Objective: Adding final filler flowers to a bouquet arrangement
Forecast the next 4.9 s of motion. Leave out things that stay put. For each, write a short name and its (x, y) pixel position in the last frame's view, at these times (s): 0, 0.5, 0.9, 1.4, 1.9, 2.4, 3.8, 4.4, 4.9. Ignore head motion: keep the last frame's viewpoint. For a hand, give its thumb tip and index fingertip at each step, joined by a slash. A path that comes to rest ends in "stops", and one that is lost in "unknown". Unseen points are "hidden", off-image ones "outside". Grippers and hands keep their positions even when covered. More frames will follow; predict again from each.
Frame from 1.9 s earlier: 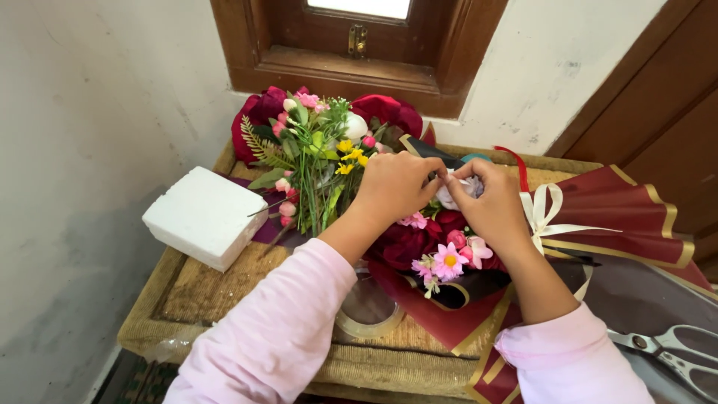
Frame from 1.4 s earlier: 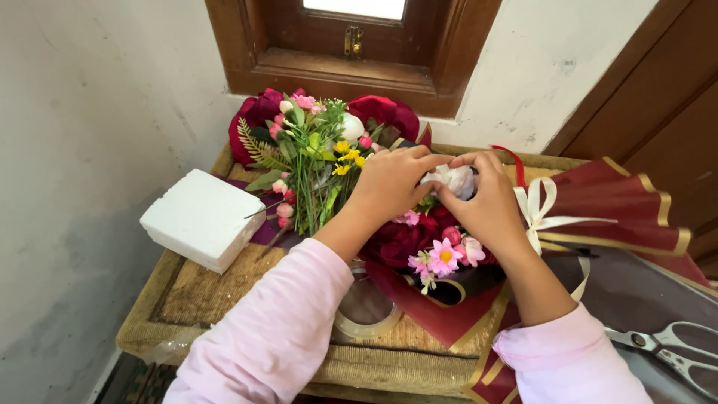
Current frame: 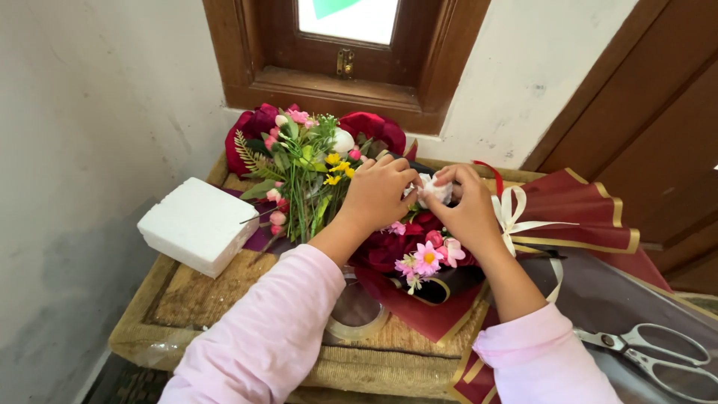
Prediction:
left hand: (417, 192)/(409, 188) (419, 195)/(418, 185) (418, 193)/(420, 187) (414, 191)/(409, 190) (424, 189)/(416, 180) (426, 204)/(420, 194) (419, 193)/(413, 190) (421, 195)/(414, 190) (419, 199)/(413, 192)
right hand: (422, 198)/(436, 188) (424, 198)/(433, 197) (423, 198)/(431, 200) (425, 197)/(432, 199) (438, 182)/(442, 184) (448, 170)/(451, 163) (422, 197)/(425, 180) (443, 186)/(444, 180) (458, 176)/(460, 175)

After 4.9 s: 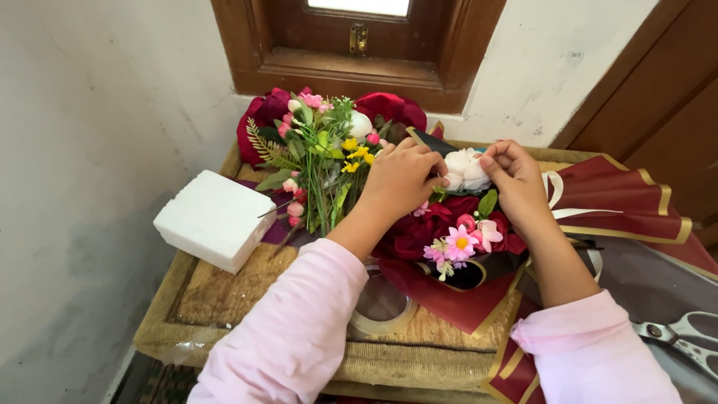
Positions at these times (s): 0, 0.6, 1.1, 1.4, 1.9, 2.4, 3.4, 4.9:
left hand: (442, 183)/(436, 175) (451, 175)/(444, 168) (449, 180)/(443, 175) (447, 178)/(440, 175) (448, 177)/(439, 175) (458, 188)/(453, 183) (463, 196)/(464, 190) (452, 170)/(455, 156)
right hand: (484, 157)/(486, 155) (457, 179)/(465, 168) (479, 163)/(473, 159) (475, 163)/(456, 158) (473, 161)/(477, 164) (494, 144)/(483, 148) (481, 158)/(478, 149) (491, 143)/(477, 137)

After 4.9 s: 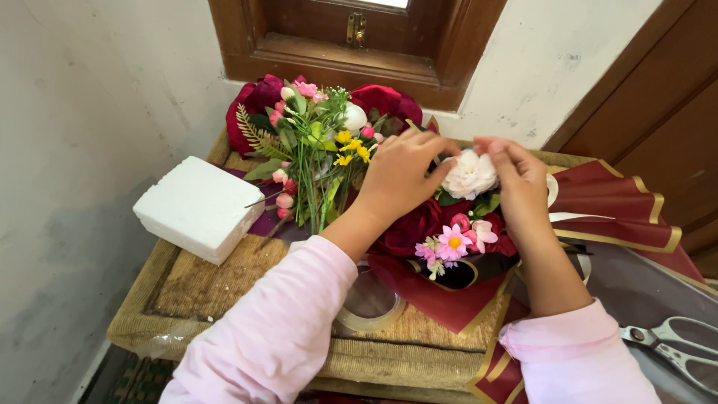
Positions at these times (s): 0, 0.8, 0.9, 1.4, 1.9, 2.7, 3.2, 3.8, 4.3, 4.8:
white fabric flower: (469, 174) (487, 173) (487, 173) (479, 165) (475, 173) (478, 164) (469, 166) stops
left hand: (451, 167)/(455, 153) (482, 159)/(486, 154) (483, 158)/(491, 150) (466, 127)/(468, 127) (487, 162)/(494, 151) (470, 150)/(475, 139) (469, 154)/(471, 148) (454, 154)/(465, 144) (452, 167)/(454, 155) (449, 169)/(451, 156)
right hand: (492, 141)/(477, 134) (523, 137)/(506, 143) (506, 149)/(499, 153) (487, 169)/(489, 166) (497, 162)/(494, 150) (499, 146)/(500, 145) (478, 164)/(480, 158) (483, 157)/(487, 148) (464, 170)/(471, 166) (461, 175)/(467, 171)

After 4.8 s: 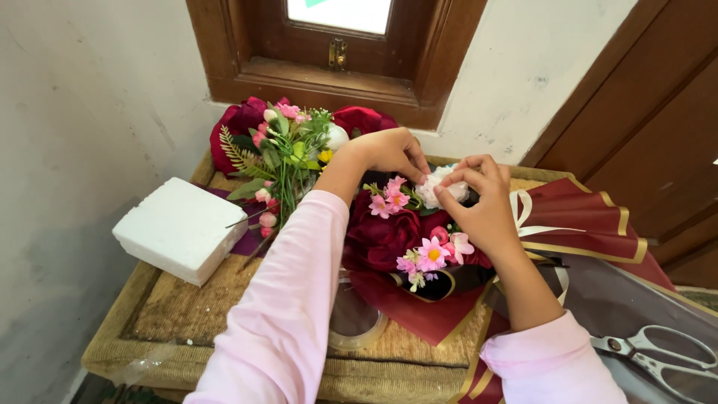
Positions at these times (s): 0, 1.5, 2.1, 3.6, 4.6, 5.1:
white fabric flower: (442, 187) (413, 195) stops
pink daisy filler sprig: (388, 199) (378, 208) (390, 198) (394, 193) stops
left hand: (426, 187)/(428, 174) (376, 195)/(377, 198) (376, 197)/(377, 186) (393, 211)/(389, 186) (380, 230)/(390, 195) (389, 200)/(403, 197)
right hand: (436, 192)/(442, 189) (382, 205)/(385, 192) (404, 192)/(402, 185) (401, 189)/(405, 186) (411, 181)/(412, 179) (405, 180)/(402, 172)

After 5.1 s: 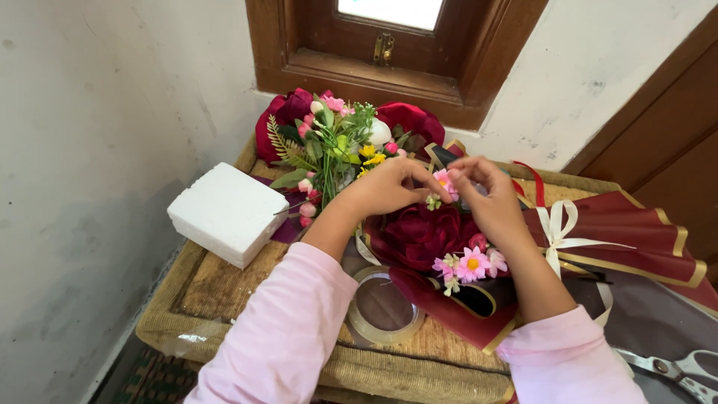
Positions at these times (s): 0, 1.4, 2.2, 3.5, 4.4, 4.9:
pink daisy filler sprig: (444, 186) (451, 174) (434, 190) (435, 189) (426, 193) (426, 191)
left hand: (434, 195)/(449, 193) (421, 177)/(423, 163) (433, 215)/(438, 175) (431, 168)/(437, 170) (423, 212)/(423, 155) (427, 178)/(424, 153)
right hand: (453, 176)/(450, 168) (461, 183)/(463, 173) (447, 196)/(444, 174) (441, 197)/(445, 176) (437, 212)/(433, 195) (433, 198)/(436, 190)

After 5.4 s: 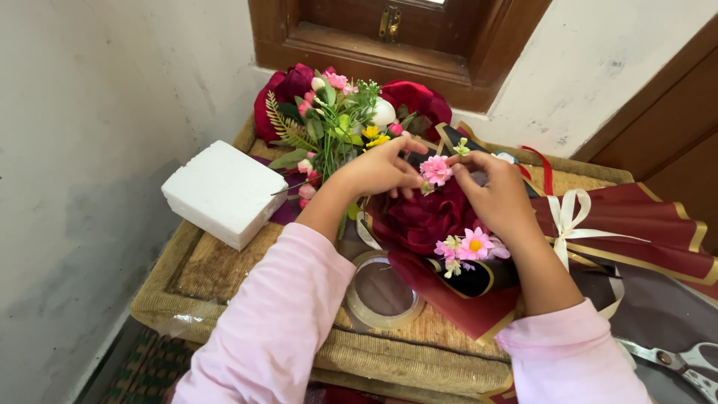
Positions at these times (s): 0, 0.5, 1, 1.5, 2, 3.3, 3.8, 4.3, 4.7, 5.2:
pink daisy filler sprig: (436, 171) (438, 170) (436, 170) (441, 169) (445, 161) stops
left hand: (420, 184)/(425, 152) (419, 172)/(425, 141) (420, 145)/(425, 126) (435, 158)/(449, 155) (469, 208)/(460, 194) (451, 186)/(444, 184) (444, 186)/(444, 180) (453, 180)/(451, 176) (453, 181)/(450, 178) (452, 182)/(450, 171)
right hand: (451, 169)/(448, 167) (452, 170)/(451, 162) (472, 147)/(472, 149) (478, 148)/(479, 149) (476, 153)/(476, 153) (478, 154)/(476, 152) (475, 155)/(473, 155) (471, 158)/(471, 157) (469, 163)/(468, 161) (483, 153)/(480, 150)

